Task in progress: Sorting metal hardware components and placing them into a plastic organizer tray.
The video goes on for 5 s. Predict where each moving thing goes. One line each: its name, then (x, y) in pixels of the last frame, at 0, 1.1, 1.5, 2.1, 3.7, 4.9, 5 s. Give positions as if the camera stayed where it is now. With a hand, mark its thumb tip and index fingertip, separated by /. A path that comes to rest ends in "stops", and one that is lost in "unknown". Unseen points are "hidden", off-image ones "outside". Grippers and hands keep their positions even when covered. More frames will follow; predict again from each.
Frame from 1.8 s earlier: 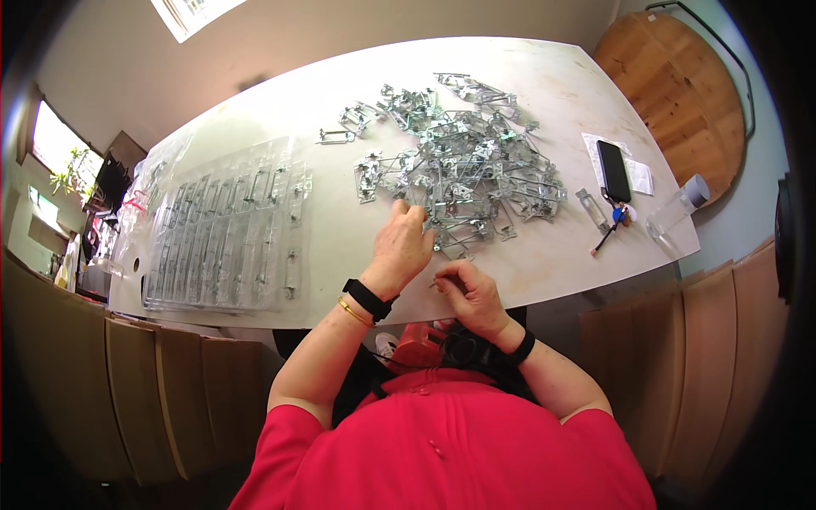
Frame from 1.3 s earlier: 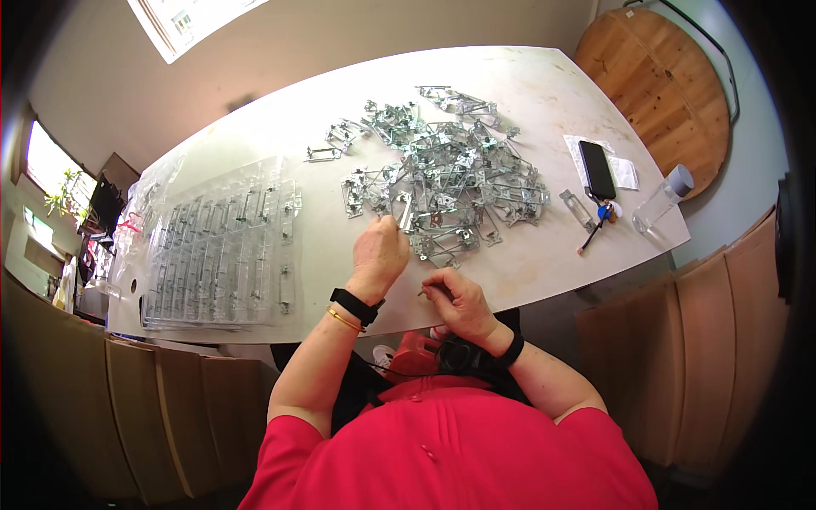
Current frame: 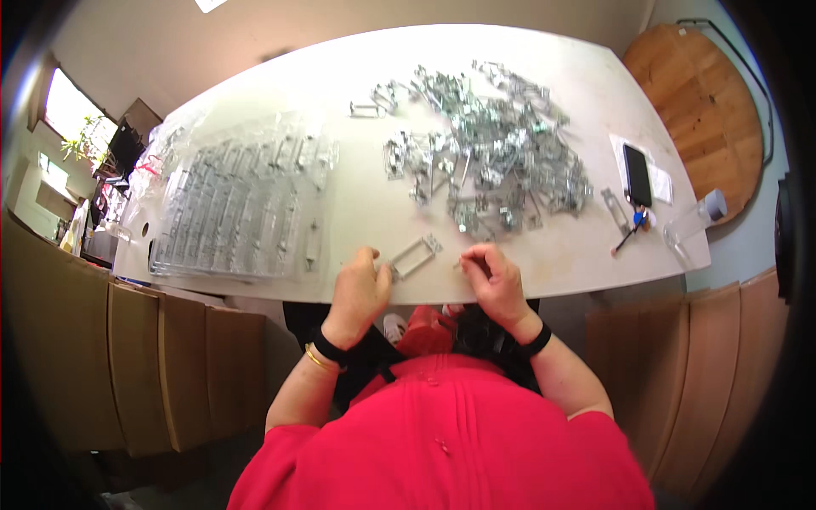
rectangular metal bracket: (412, 259) (425, 264) (426, 270) (423, 280) (423, 262) stops
left hand: (387, 266)/(379, 262) (415, 279)/(415, 272) (421, 292)/(417, 279) (408, 306)/(409, 295) (415, 274)/(401, 252) stops

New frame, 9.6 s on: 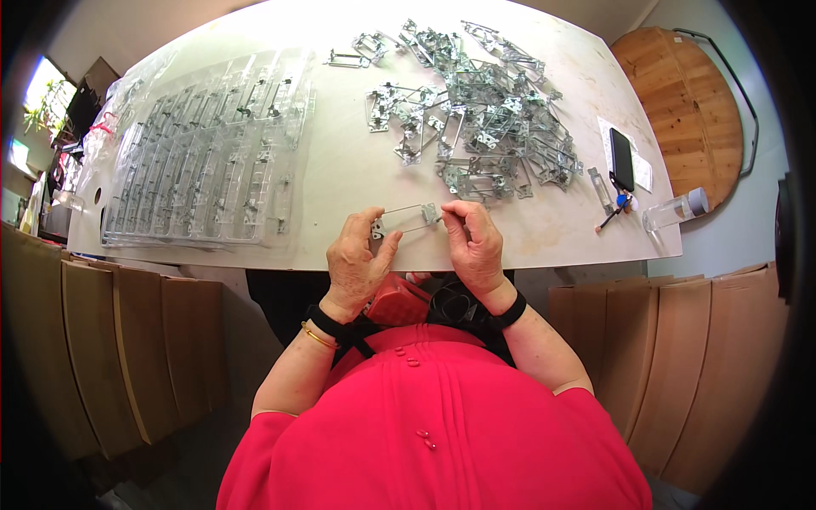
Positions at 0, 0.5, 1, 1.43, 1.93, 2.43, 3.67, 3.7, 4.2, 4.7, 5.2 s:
rectangular metal bracket: (404, 220) (404, 220) (405, 220) (404, 220) (404, 219) (405, 223) (421, 217) (422, 216) (415, 217) (413, 228) (416, 229)

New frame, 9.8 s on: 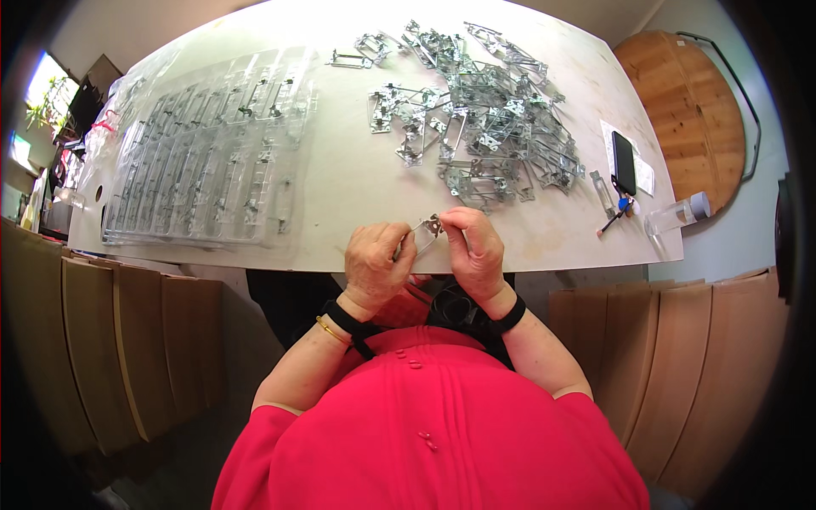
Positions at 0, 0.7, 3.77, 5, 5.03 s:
rectangular metal bracket: (421, 237) (416, 232) (416, 232) (420, 210) (422, 208)
left hand: (409, 236)/(407, 233) (406, 232)/(402, 230) (407, 232)/(404, 230) (422, 208)/(414, 186) (423, 208)/(415, 186)

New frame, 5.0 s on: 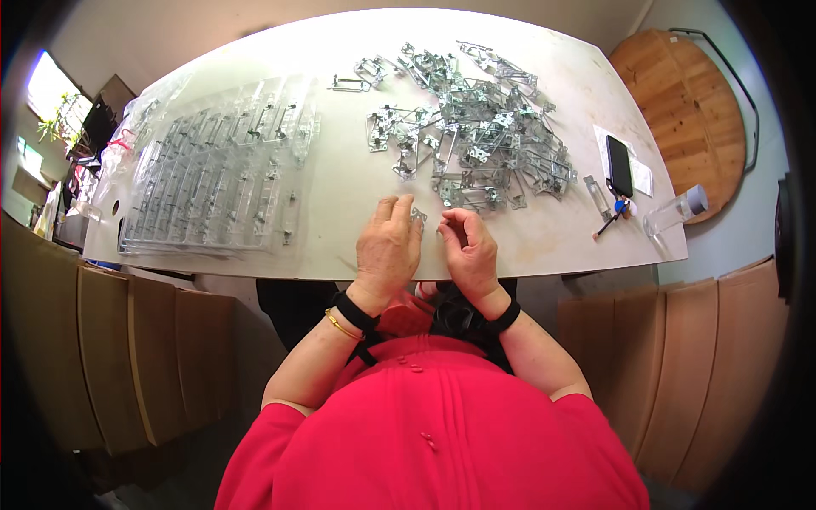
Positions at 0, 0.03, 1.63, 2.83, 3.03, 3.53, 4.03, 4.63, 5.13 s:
rectangular metal bracket: (416, 221) (417, 219) (409, 237) (408, 237) (408, 237) (403, 233) (401, 231) (401, 232) hidden
left hand: (417, 219)/(409, 199) (418, 219)/(410, 199) (387, 240)/(374, 252) unknown

